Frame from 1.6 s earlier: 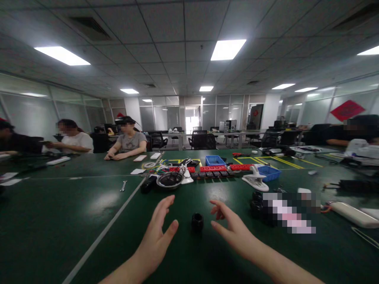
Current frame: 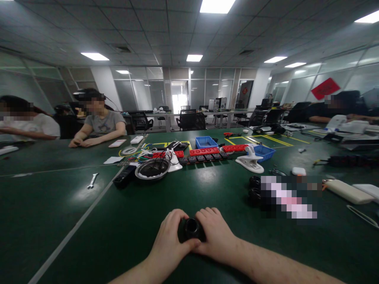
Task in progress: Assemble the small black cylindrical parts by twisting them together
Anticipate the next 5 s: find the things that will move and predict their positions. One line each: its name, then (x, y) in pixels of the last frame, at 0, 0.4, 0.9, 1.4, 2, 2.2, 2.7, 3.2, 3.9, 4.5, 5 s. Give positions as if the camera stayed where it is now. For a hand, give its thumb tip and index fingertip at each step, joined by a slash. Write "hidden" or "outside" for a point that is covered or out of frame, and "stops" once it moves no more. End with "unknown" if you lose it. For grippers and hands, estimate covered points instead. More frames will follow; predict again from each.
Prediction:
left hand: (195, 240)/(189, 221) (194, 239)/(197, 219) (194, 239)/(195, 219) (195, 241)/(194, 220) (194, 240)/(198, 219) (196, 243)/(193, 223) (194, 235)/(189, 208) (195, 238)/(195, 220) (195, 237)/(197, 216) (196, 238)/(192, 222) (195, 244)/(197, 223)
right hand: (190, 247)/(195, 227) (201, 245)/(195, 230) (190, 254)/(197, 230) (192, 250)/(199, 231) (199, 246)/(191, 227) (193, 249)/(198, 231) (198, 247)/(189, 227) (197, 249)/(191, 230) (201, 256)/(189, 226) (190, 248)/(194, 227) (201, 252)/(196, 231)

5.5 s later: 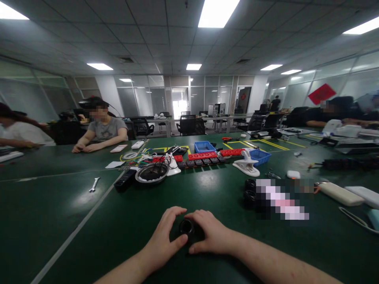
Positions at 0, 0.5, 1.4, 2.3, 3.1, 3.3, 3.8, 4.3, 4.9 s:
small black cylindrical fitting: (187, 229) (191, 235) (189, 233) (188, 232) (187, 230) (187, 230) (188, 233) stops
left hand: (189, 235)/(189, 214) (195, 245)/(193, 229) (192, 244)/(185, 227) (195, 250)/(191, 222) (191, 242)/(185, 225) (189, 235)/(186, 210) (192, 244)/(186, 227) (183, 230)/(191, 218) (195, 254)/(189, 220)
right hand: (189, 256)/(186, 222) (190, 259)/(194, 235) (188, 252)/(193, 234) (186, 251)/(190, 230) (186, 249)/(195, 234) (187, 254)/(188, 225) (191, 256)/(195, 235) (189, 252)/(186, 226) (187, 259)/(193, 233)

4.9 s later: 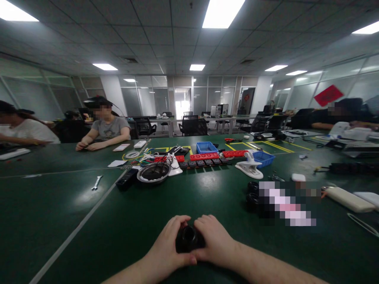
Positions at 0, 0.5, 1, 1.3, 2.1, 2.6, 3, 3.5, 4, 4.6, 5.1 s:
left hand: (196, 257)/(191, 221) (185, 238)/(193, 221) (195, 252)/(190, 222) (186, 238)/(191, 216) (185, 233)/(191, 219) (193, 250)/(187, 228) (188, 244)/(193, 222) (191, 249)/(186, 228) (187, 239)/(195, 223) (188, 236)/(188, 215) (186, 236)/(192, 224)
right hand: (187, 262)/(194, 235) (196, 257)/(190, 237) (186, 263)/(195, 234) (196, 261)/(191, 236) (193, 252)/(189, 231) (186, 256)/(195, 240) (191, 263)/(186, 231) (186, 256)/(195, 236) (195, 253)/(188, 235) (188, 254)/(197, 233) (196, 252)/(196, 236)

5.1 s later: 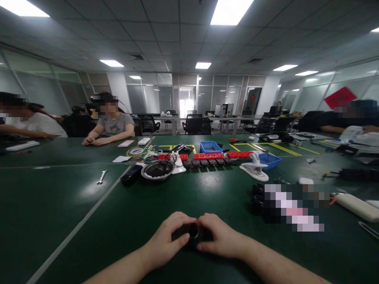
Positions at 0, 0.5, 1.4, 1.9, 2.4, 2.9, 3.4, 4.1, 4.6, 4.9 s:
left hand: (190, 235)/(197, 223) (189, 226)/(189, 212) (193, 233)/(191, 213) (192, 233)/(196, 218) (191, 229)/(192, 211) (193, 244)/(191, 225) (173, 210)/(176, 200) (168, 198)/(174, 196) (169, 202)/(175, 193) (175, 200)/(179, 198)
right hand: (199, 252)/(199, 235) (193, 233)/(201, 229) (193, 244)/(196, 227) (198, 249)/(199, 234) (193, 248)/(193, 225) (193, 250)/(199, 235) (201, 235)/(196, 217) (199, 220)/(196, 214) (198, 214)/(195, 217) (197, 210)/(196, 203)

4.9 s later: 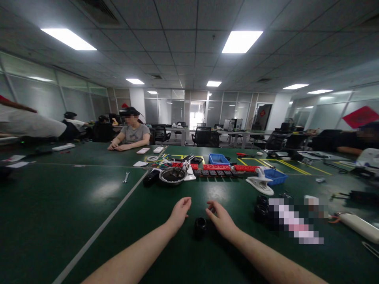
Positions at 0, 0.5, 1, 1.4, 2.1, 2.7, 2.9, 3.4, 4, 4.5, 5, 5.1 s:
left hand: (190, 198)/(192, 198) (199, 221)/(202, 208) (203, 231)/(208, 218) (206, 228)/(202, 218) (206, 231)/(206, 219) (204, 233)/(208, 218) (203, 233)/(210, 216) (203, 230)/(205, 217) stops
right hand: (207, 209)/(206, 204) (210, 222)/(200, 208) (207, 239)/(200, 226) (199, 236)/(205, 225) (203, 241)/(202, 225) (206, 239)/(201, 226) (205, 239)/(202, 226) (199, 240)/(203, 221) (199, 235)/(205, 224) (205, 238)/(203, 225) (201, 236)/(205, 225) (200, 235)/(205, 223)

